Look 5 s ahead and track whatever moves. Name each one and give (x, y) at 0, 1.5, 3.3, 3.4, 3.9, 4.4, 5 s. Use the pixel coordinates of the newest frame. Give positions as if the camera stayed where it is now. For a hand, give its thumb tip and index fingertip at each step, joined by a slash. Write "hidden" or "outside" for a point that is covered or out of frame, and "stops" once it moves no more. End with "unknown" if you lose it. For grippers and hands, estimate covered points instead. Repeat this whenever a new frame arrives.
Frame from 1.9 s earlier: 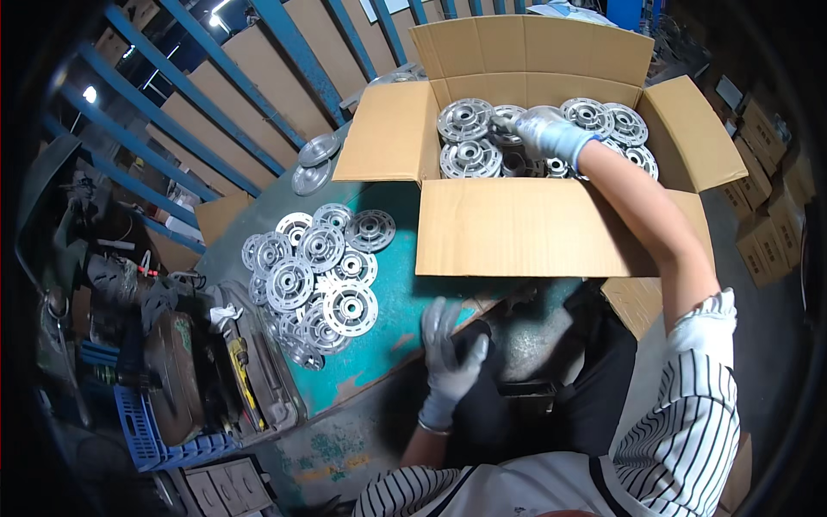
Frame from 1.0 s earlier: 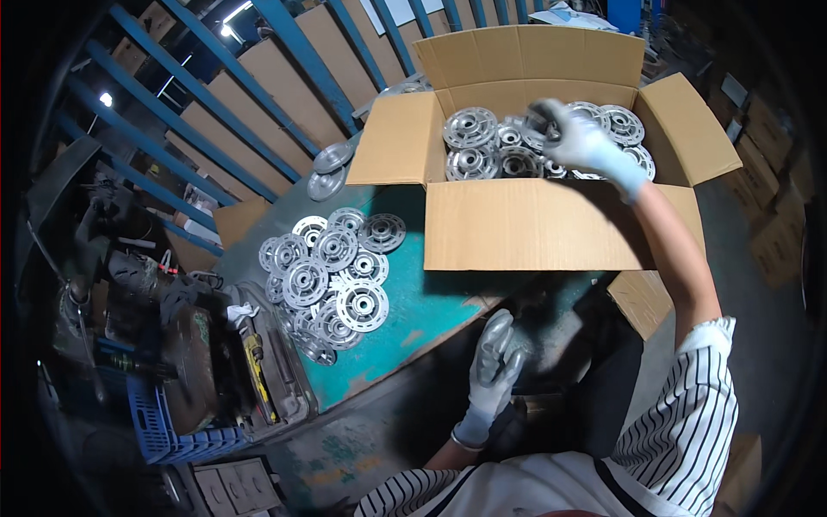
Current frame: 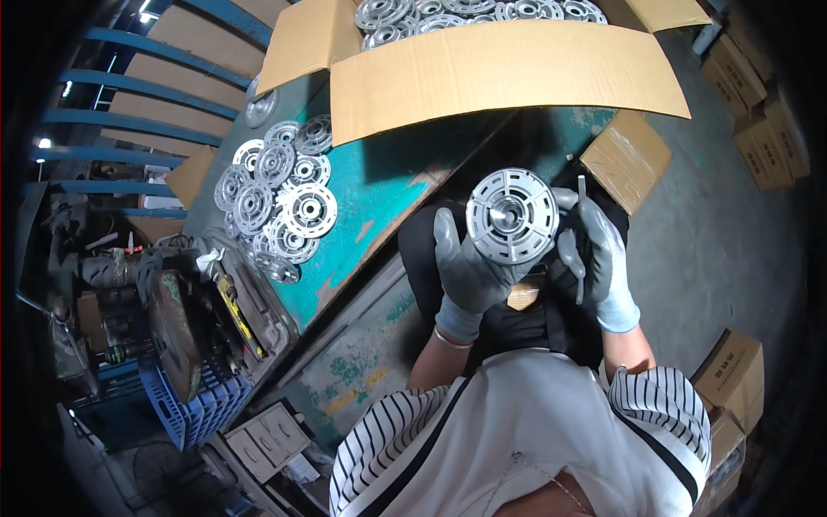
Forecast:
round slotted metal disc: (512, 216) (483, 219) (480, 212) (479, 210) (476, 208) (477, 201) (483, 215)
thin metal deburring tool: (581, 233) (540, 260) (523, 268) (523, 267) (519, 263) (524, 263) (535, 253)
left hand: (439, 216)/(505, 196) (480, 271)/(472, 227) (470, 214)/(483, 200) (469, 213)/(481, 200) (464, 215)/(470, 199) (486, 243)/(478, 215) (481, 242)/(476, 211)
right hand: (592, 206)/(558, 205) (523, 245)/(518, 242) (516, 273)/(513, 261) (516, 274)/(512, 263) (512, 272)/(509, 258) (516, 275)/(516, 255) (534, 249)/(526, 247)

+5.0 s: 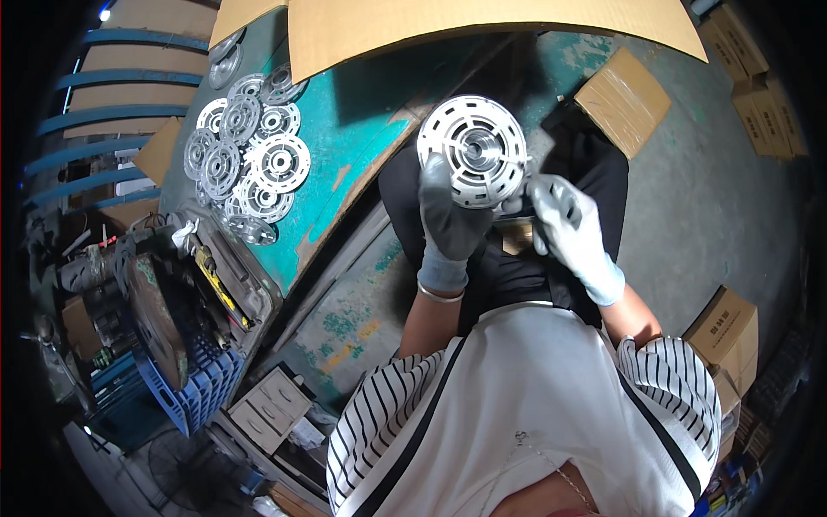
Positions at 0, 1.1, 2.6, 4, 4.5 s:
round slotted metal disc: (473, 151) (471, 145) (461, 150) (388, 137) (195, 162)
thin metal deburring tool: (535, 194) (518, 207) (517, 199) (518, 203) (539, 40)
left hand: (472, 182)/(464, 147) (467, 159)/(464, 133) (409, 186)/(440, 140) (369, 164)/(369, 132) (232, 131)/(195, 129)
right hand: (534, 189)/(523, 186) (513, 217)/(515, 207) (510, 211)/(510, 192) (520, 203)/(509, 188) (527, 150)/(512, 132)

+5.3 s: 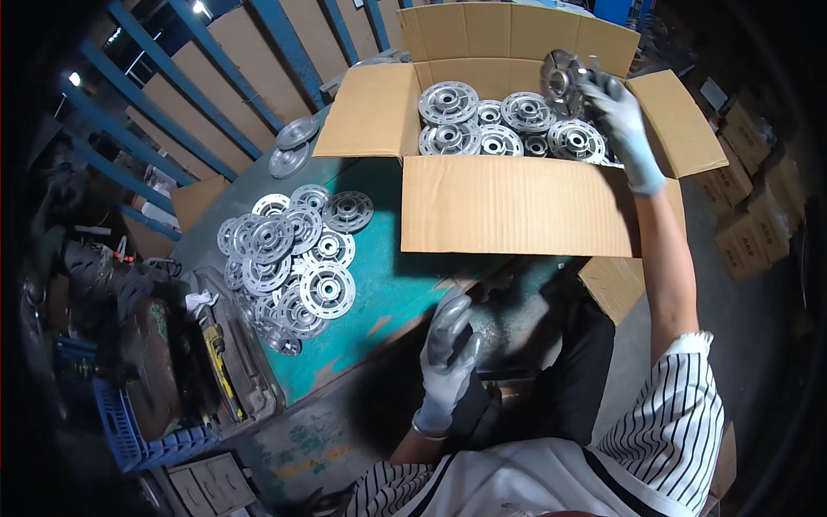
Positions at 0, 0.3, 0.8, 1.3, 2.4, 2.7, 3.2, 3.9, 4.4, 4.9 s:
round slotted metal disc: (563, 84) (523, 273) (532, 321) (533, 325) (483, 323) (488, 321) (495, 325) (495, 328) (496, 327) (464, 313)
thin metal deburring tool: (596, 72) (596, 266) (593, 328) (589, 338) (540, 379) (527, 373) (526, 372) (523, 375) (531, 376) (665, 334)
left hand: (477, 339)/(459, 304) (444, 306)/(499, 269) (479, 320)/(527, 301) (505, 340)/(521, 311) (493, 329)/(487, 303) (482, 339)/(494, 315) (482, 340)/(492, 319) (491, 335)/(504, 319) (490, 348)/(509, 333) (479, 339)/(473, 315)
right hand: (575, 86)/(574, 83) (586, 268)/(570, 255) (582, 328)/(566, 317) (584, 325)/(566, 331) (540, 382)/(526, 378) (527, 382)/(521, 368) (523, 379)/(523, 374) (520, 381)/(521, 380) (531, 380)/(520, 373) (644, 349)/(640, 335)

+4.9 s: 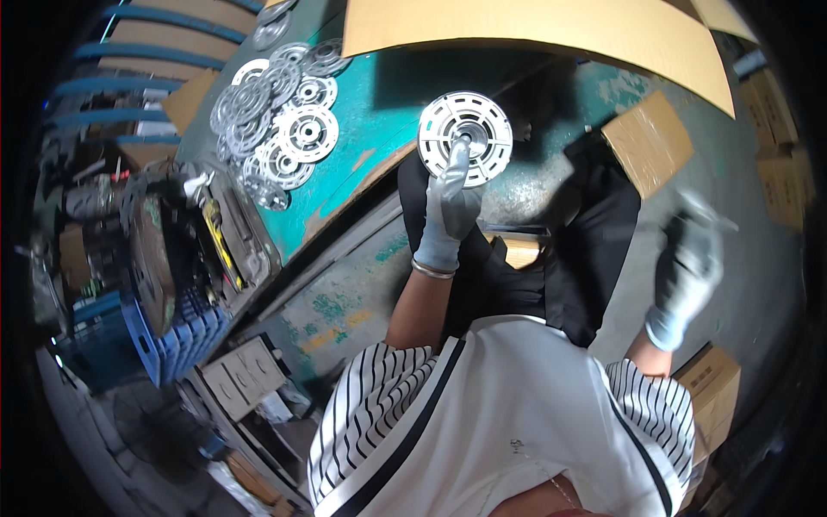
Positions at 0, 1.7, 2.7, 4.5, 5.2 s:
round slotted metal disc: (465, 138) (510, 143) (489, 124) (479, 131) (477, 130)
thin metal deburring tool: (707, 213) hidden (525, 204) (512, 210) (511, 204)
left hand: (482, 169)/(476, 140) (444, 169)/(486, 128) (477, 132)/(489, 112) (496, 167)/(477, 120) (494, 161)/(473, 121)

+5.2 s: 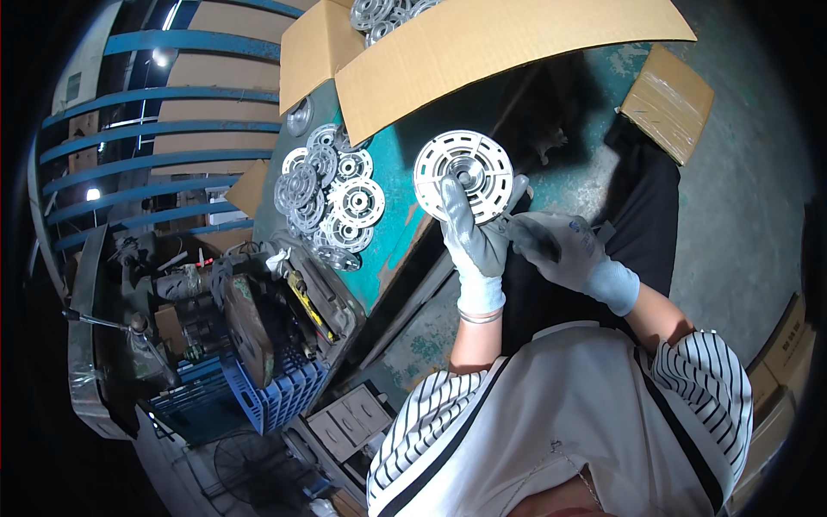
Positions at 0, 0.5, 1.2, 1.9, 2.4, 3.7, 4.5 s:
round slotted metal disc: (463, 177) (466, 175) (471, 184) (444, 188) (307, 184) hidden (290, 192)
round slotted metal disc: (370, 9) (370, 9) (370, 9) (370, 9) (370, 9) (336, 84) (441, 199)
thin metal deburring tool: (522, 226) (530, 218) (519, 227) (533, 240) hidden hidden (517, 221)
left hand: (485, 198)/(459, 170) (504, 192)/(468, 168) (476, 205)/(460, 172) (389, 216)/(427, 164) (330, 183)/(299, 174) (261, 115)/(300, 59) (389, 216)/(429, 181)
right hand: (522, 245)/(516, 221) (527, 237)/(520, 220) (524, 238)/(523, 229) (539, 251)/(527, 242) (541, 237)/(529, 230) (556, 204)/(536, 190) (518, 223)/(502, 217)

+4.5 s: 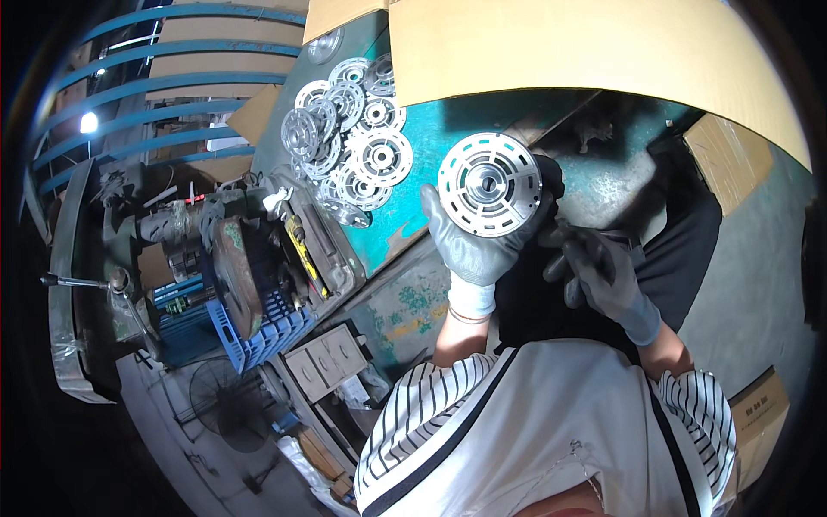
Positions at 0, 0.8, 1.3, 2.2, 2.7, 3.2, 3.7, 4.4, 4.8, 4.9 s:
round slotted metal disc: (488, 184) (498, 187) (497, 196) (507, 190) (526, 191) (533, 187) (533, 185) (547, 200) (568, 224) (572, 216)
thin metal deburring tool: (572, 243) (566, 254) (553, 258) (544, 250) (558, 255) (557, 251) (562, 251) (593, 259) (642, 204) (641, 193)
left hand: (423, 190)/(478, 158) (423, 196)/(486, 153) (429, 225)/(478, 161) (447, 211)/(491, 163) (464, 207)/(515, 163) (473, 206)/(518, 158) (472, 201)/(512, 155) (490, 252)/(502, 184) (490, 216)/(546, 166) (527, 216)/(560, 176)
right hand: (574, 248)/(557, 231) (569, 262)/(551, 251) (556, 268)/(540, 255) (539, 270)/(538, 243) (551, 274)/(549, 242) (556, 274)/(552, 240) (558, 272)/(559, 238) (577, 249)/(570, 216) (616, 221)/(609, 189) (624, 206)/(615, 174)

